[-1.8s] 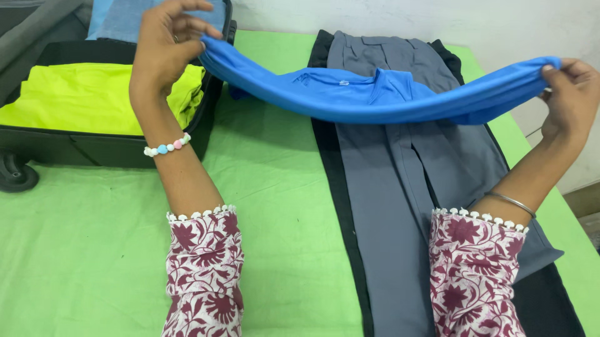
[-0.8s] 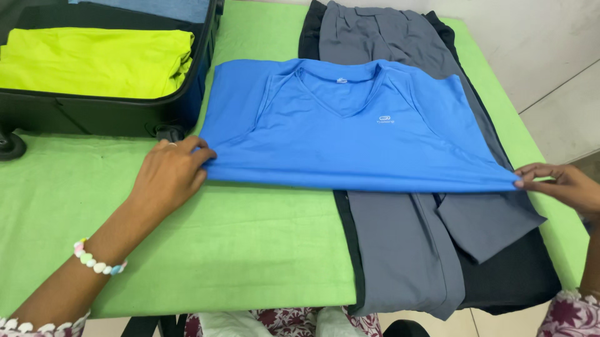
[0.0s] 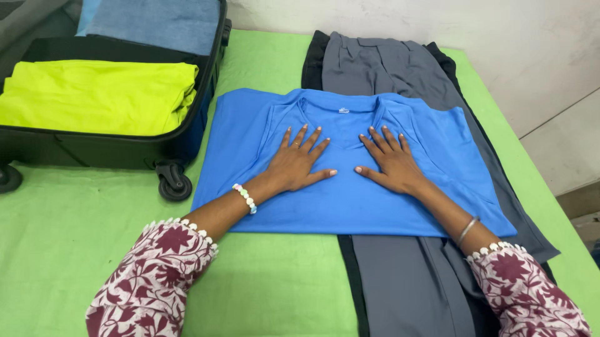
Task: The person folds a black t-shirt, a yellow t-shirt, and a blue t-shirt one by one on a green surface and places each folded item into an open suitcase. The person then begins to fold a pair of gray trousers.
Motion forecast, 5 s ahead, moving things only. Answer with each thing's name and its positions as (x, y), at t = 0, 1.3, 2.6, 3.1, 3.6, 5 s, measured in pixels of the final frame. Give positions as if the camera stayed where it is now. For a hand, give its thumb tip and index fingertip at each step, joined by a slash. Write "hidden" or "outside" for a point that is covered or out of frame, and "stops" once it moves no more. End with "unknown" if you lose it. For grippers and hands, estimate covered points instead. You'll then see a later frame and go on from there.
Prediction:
left hand: (333, 174)/(327, 138) (351, 236)/(365, 199) (392, 188)/(393, 153) (393, 189)/(394, 153) (393, 189)/(395, 153) (282, 99)/(276, 97)
right hand: (358, 169)/(363, 134) (381, 121)/(374, 113) (391, 102)/(388, 98) (399, 97)/(395, 94) (403, 108)/(400, 104) (386, 103)/(376, 96)

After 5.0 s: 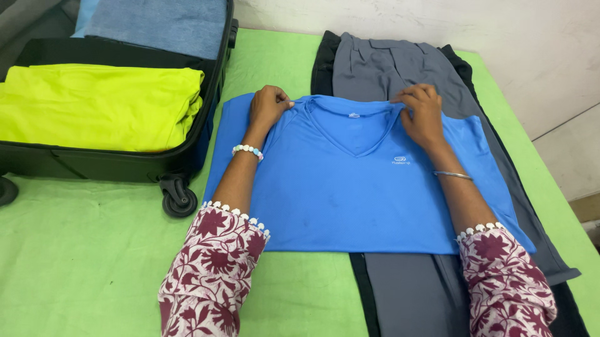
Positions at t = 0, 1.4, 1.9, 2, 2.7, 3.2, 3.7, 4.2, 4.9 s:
blue t-shirt: (356, 176) (350, 178) (349, 178) (349, 179) (356, 173) (356, 173) (362, 175) (357, 151) (350, 147)
left hand: (293, 104)/(287, 102) (290, 105)/(282, 107) (291, 104)/(284, 104) (292, 104)/(285, 105) (290, 108)/(279, 95) (286, 243)/(288, 206) (221, 223)/(222, 218) (328, 97)/(337, 89) (343, 82)/(343, 65)
right hand: (403, 110)/(392, 103) (316, 107)/(312, 107) (314, 116)/(311, 105) (317, 110)/(316, 98) (475, 218)/(485, 183) (527, 238)/(531, 212) (537, 200)/(532, 188) (391, 91)/(385, 80) (352, 89)/(347, 68)

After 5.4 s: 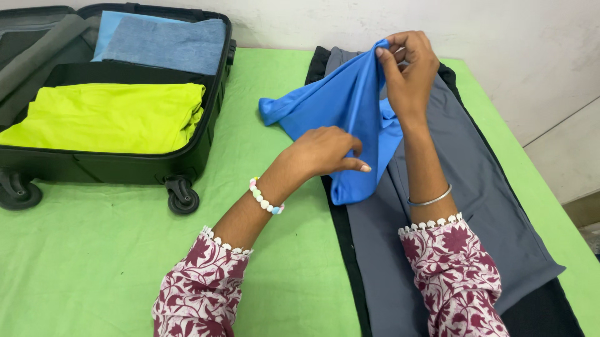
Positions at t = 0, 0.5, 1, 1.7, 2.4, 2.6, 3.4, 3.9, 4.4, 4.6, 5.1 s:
blue t-shirt: (342, 112) (371, 111) (390, 84) (350, 118) (318, 96) (309, 112) (308, 143) stops
left hand: (367, 170)/(348, 156) (345, 164)/(344, 141) (306, 103)/(290, 86) outside (240, 108)/(250, 88) (248, 135)/(260, 116) (350, 216)/(360, 180) (345, 202)/(366, 187) (352, 223)/(369, 196) (351, 223)/(369, 195) (296, 147)/(289, 123)
right hand: (379, 49)/(386, 48) (425, 23)/(434, 29) (494, 12)/(503, 25) outside (399, 101)/(394, 96) (392, 131)/(386, 128) (345, 110)/(343, 93) (350, 109)/(350, 98) (345, 106)/(362, 87) (330, 116)/(338, 89) (341, 133)/(352, 111)

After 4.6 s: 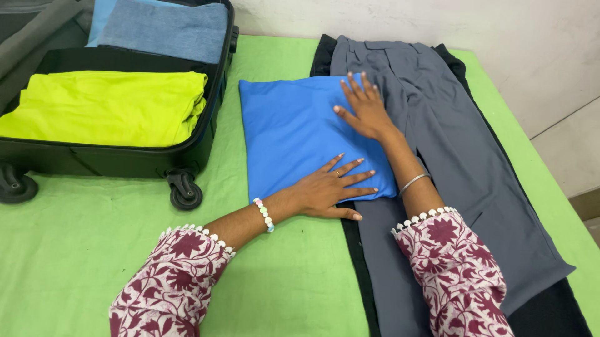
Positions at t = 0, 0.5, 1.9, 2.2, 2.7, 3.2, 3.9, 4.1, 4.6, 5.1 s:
blue t-shirt: (312, 139) (312, 139) (312, 143) (315, 161) (317, 132) stops
left hand: (359, 219)/(376, 191) (302, 142)/(295, 118) (294, 193)/(290, 179) (292, 225)/(294, 225) (262, 105)/(262, 102) (257, 106)/(250, 97) (316, 105)/(314, 100) (325, 127)/(316, 109) (305, 130)/(280, 106) (284, 125)/(253, 103)
right hand: (336, 110)/(344, 83) (347, 128)/(357, 106) (375, 186)/(362, 180) (391, 197)/(381, 197) (361, 109)/(360, 95) (369, 107)/(373, 95) (334, 115)/(322, 102) (327, 132)/(323, 110) (337, 123)/(337, 101) (361, 114)/(361, 89)

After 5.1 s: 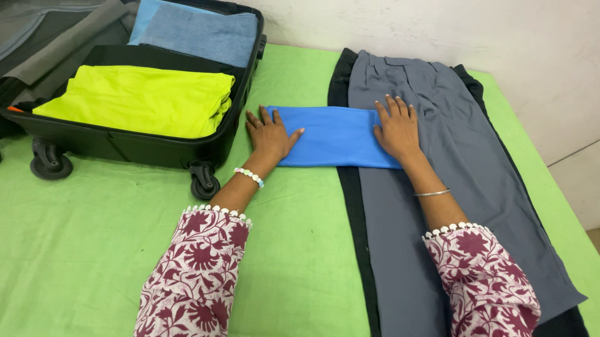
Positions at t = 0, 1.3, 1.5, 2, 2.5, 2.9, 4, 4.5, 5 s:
blue t-shirt: (333, 137) (334, 121) (304, 99) (182, 14) (193, 24) (190, 29) stops
left hand: (301, 133)/(273, 110) (288, 113)/(281, 82) (242, 83)/(238, 42) outside (143, 10)/outside (198, 51)/(189, 34) (205, 65)/(197, 54) (366, 145)/(352, 129) (365, 112)/(356, 99)
right hand: (377, 128)/(379, 104) (382, 126)/(376, 93) (364, 119)/(360, 76) (257, 34)/outside (249, 50)/(245, 14) (202, 56)/(206, 35) (244, 105)/(240, 78) (432, 134)/(447, 119) (437, 123)/(463, 115)

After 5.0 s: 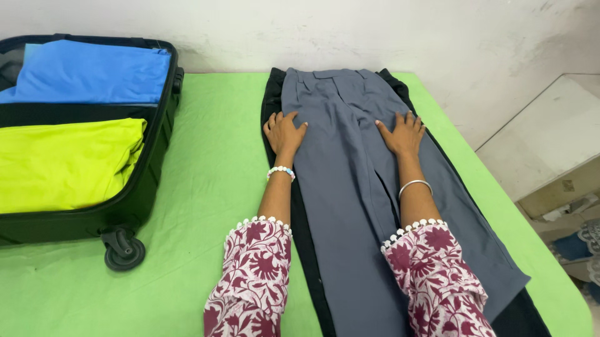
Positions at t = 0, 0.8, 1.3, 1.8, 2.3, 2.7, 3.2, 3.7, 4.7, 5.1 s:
gray trousers: (370, 178) (367, 171) (380, 180) (333, 193) (302, 200) (290, 207) (284, 207) (291, 209) (310, 187) (279, 186)
left hand: (306, 125)/(295, 114) (286, 95)/(295, 99) (281, 99)/(286, 97) (248, 102)/(242, 75) (243, 88)/(235, 61) (239, 82)/(233, 55) (243, 79)/(235, 44) (251, 112)/(243, 58) (155, 45)/(134, 35) (103, 52)/(77, 44)
right hand: (375, 125)/(398, 113) (297, 128)/(300, 112) (306, 140)/(292, 138) (257, 146)/(257, 99) (282, 77)/(281, 59) (257, 99)/(251, 73) (258, 111)/(252, 72) (278, 94)/(268, 79) (289, 158)/(247, 116) (354, 216)/(345, 197)

